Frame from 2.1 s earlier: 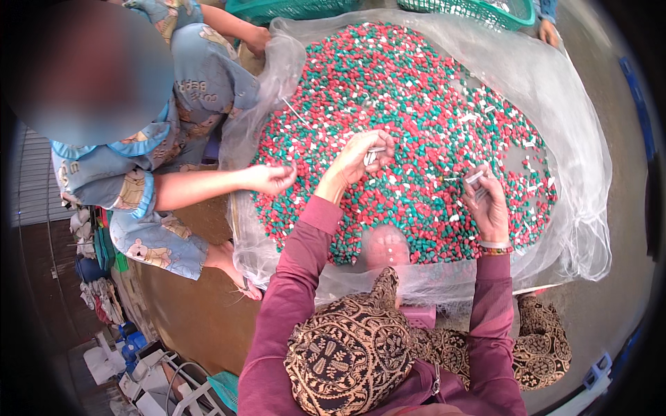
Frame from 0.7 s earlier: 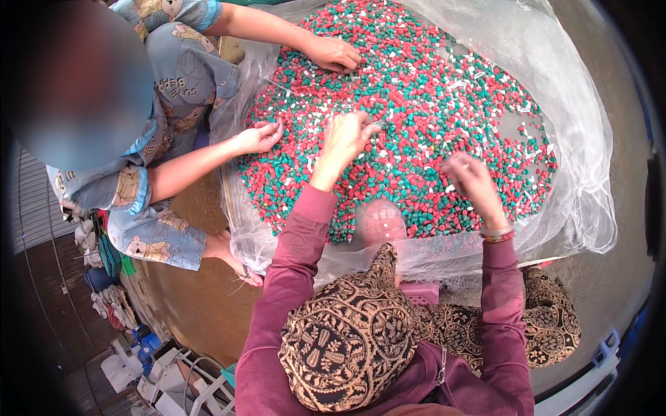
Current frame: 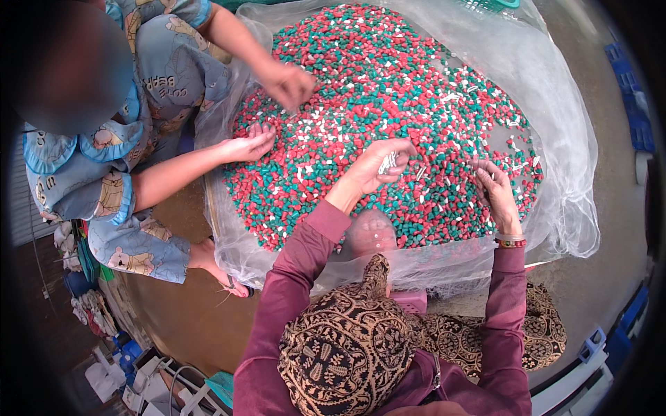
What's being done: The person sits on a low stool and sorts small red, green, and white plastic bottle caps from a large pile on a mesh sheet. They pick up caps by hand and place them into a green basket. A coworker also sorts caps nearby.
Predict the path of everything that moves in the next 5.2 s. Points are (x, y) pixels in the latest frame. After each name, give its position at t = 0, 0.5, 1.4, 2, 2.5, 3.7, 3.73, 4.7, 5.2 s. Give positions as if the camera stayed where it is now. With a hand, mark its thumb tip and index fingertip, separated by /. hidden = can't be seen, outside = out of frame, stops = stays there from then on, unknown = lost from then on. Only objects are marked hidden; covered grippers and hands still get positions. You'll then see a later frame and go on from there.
bunch of small silvery-white pieces: (388, 163) hidden hidden (408, 210) (414, 212) hidden hidden hidden hidden
left hand: (404, 147)/(409, 154) (421, 162)/(414, 167) (412, 167)/(433, 186) (421, 185)/(415, 200) (426, 184)/(436, 198) (299, 199)/(289, 195) (297, 199)/(288, 194) (470, 215)/(477, 201) (454, 197)/(467, 178)
right hand: (479, 168)/(469, 162) (519, 186)/(513, 183) (415, 207)/(416, 188) (478, 179)/(477, 172) (451, 189)/(449, 181) (471, 183)/(465, 175) (471, 183)/(465, 175) (467, 181)/(446, 158) (448, 178)/(434, 168)

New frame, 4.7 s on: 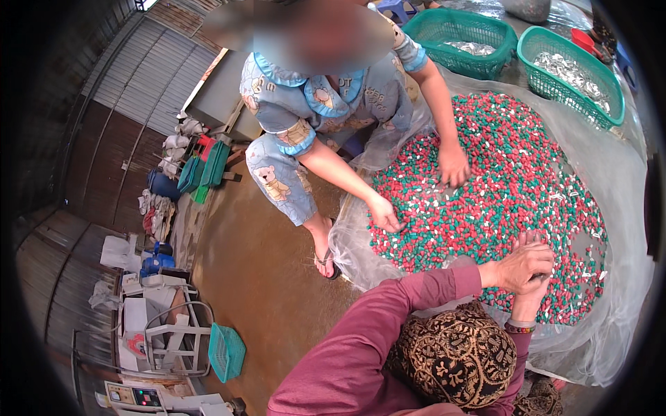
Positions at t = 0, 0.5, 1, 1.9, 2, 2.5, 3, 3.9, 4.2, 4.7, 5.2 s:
left hand: (535, 281)/(544, 271) (529, 263)/(543, 250) (475, 215)/(480, 206) (508, 261)/(518, 256) (512, 261)/(521, 257) (555, 277)/(564, 278) (550, 280)/(558, 282) (544, 256)/(544, 250) (548, 245)/(543, 239) (511, 218)/(508, 234) (536, 283)/(533, 278)
right hand: (543, 256)/(534, 231) (530, 256)/(524, 244) (507, 121)/(506, 119) (575, 311)/(579, 303) (567, 308)/(573, 300) (589, 298)/(591, 297) (554, 322)/(563, 316) (563, 306)/(577, 301) (547, 323)/(561, 313) (514, 257)/(527, 233) (544, 301)/(548, 296)

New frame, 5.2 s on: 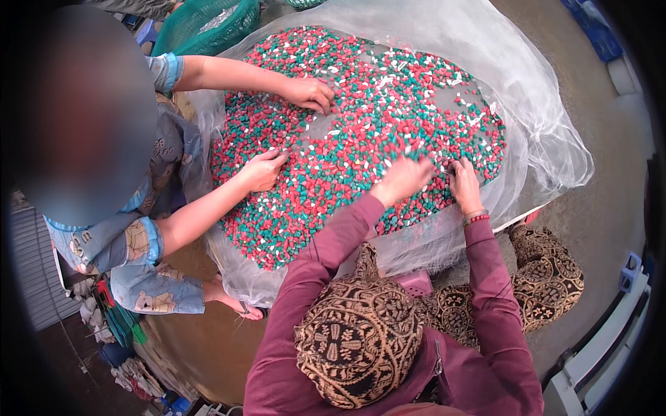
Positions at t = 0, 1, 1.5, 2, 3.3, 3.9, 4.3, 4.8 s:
left hand: (431, 171)/(424, 167) (392, 126)/(391, 119) (411, 131)/(402, 133) (430, 174)/(423, 178) (375, 177)/(377, 178) (337, 138)/(324, 137) (338, 138)/(339, 139) (390, 121)/(383, 118)
right hand: (453, 175)/(453, 168) (455, 190)/(461, 183) (447, 182)/(453, 179) (451, 151)/(449, 149) (414, 168)/(414, 160) (434, 147)/(434, 142) (415, 169)/(417, 164) (451, 145)/(446, 139)

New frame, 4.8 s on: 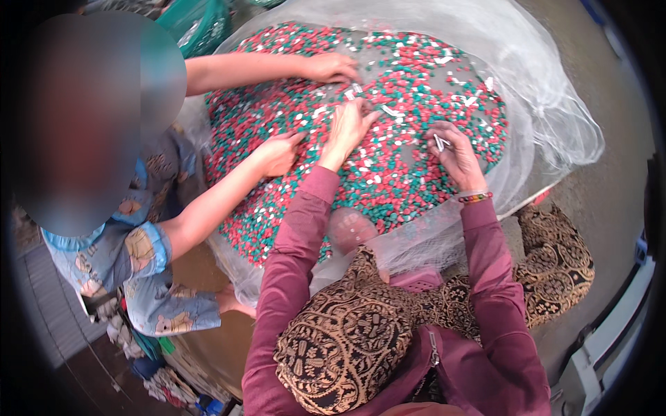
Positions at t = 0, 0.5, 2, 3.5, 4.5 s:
bunch of small silvery-white pieces: (327, 133) (335, 136) (361, 138) hidden (372, 138)
bunch of thin silvery pieces: (440, 142) hidden (469, 111) hidden (514, 100)
left hand: (376, 113)/(369, 111) (332, 115)/(338, 120) (355, 121)/(360, 121) (417, 129)/(405, 121) (373, 118)/(380, 128)
right hand: (443, 129)/(437, 124) (468, 97)/(478, 100) (471, 98)/(466, 95) (452, 119)/(459, 119) (516, 82)/(512, 85)

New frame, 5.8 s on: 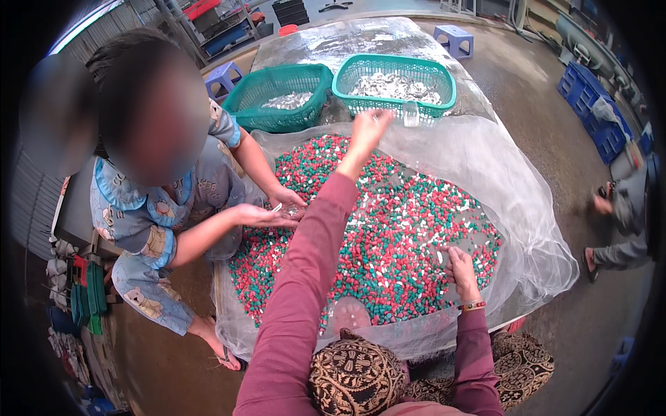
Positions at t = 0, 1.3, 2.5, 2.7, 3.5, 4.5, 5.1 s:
left hand: (395, 120)/(393, 122) (392, 195)/(402, 200) (401, 284)/(405, 280) (402, 272)/(406, 260) (436, 274)/(436, 269) (404, 286)/(405, 289) (400, 263)/(402, 277)
right hand: (453, 250)/(447, 250) (476, 230)/(485, 216) (434, 263)/(438, 254) (434, 256)/(438, 240) (479, 223)/(477, 212) (433, 228)/(433, 218) (418, 252)/(411, 246)

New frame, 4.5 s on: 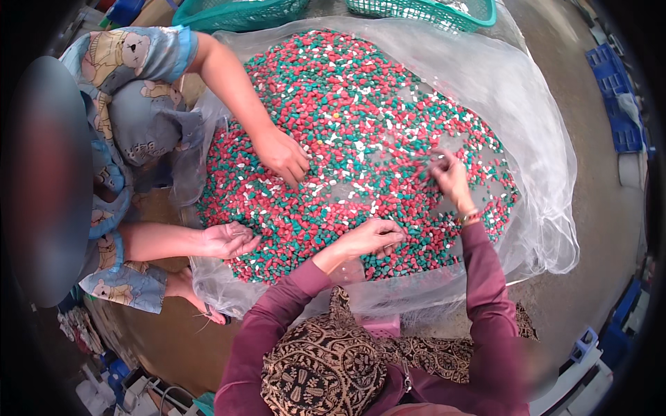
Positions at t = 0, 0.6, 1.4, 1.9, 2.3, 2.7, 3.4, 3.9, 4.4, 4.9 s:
bunch of small silvery-white pieces: hidden hidden hidden hidden hidden hidden (362, 215) (372, 220) (382, 224) (352, 215)
left hand: (404, 238)/(403, 239) (403, 214)/(403, 229) (393, 227)/(392, 241) (396, 233)/(394, 240) (400, 242)/(397, 244) (395, 239)/(393, 243) (361, 185)/(377, 197) (349, 183)/(345, 203) (378, 194)/(400, 202) (350, 194)/(359, 196)
right hand: (440, 160)/(441, 147) (426, 199)/(418, 190) (440, 155)/(439, 146) (450, 151)/(451, 146) (446, 165)/(445, 163) (446, 177)/(442, 169) (429, 161)/(429, 148) (435, 174)/(438, 168) (413, 190)/(418, 176) (402, 121)/(407, 108)

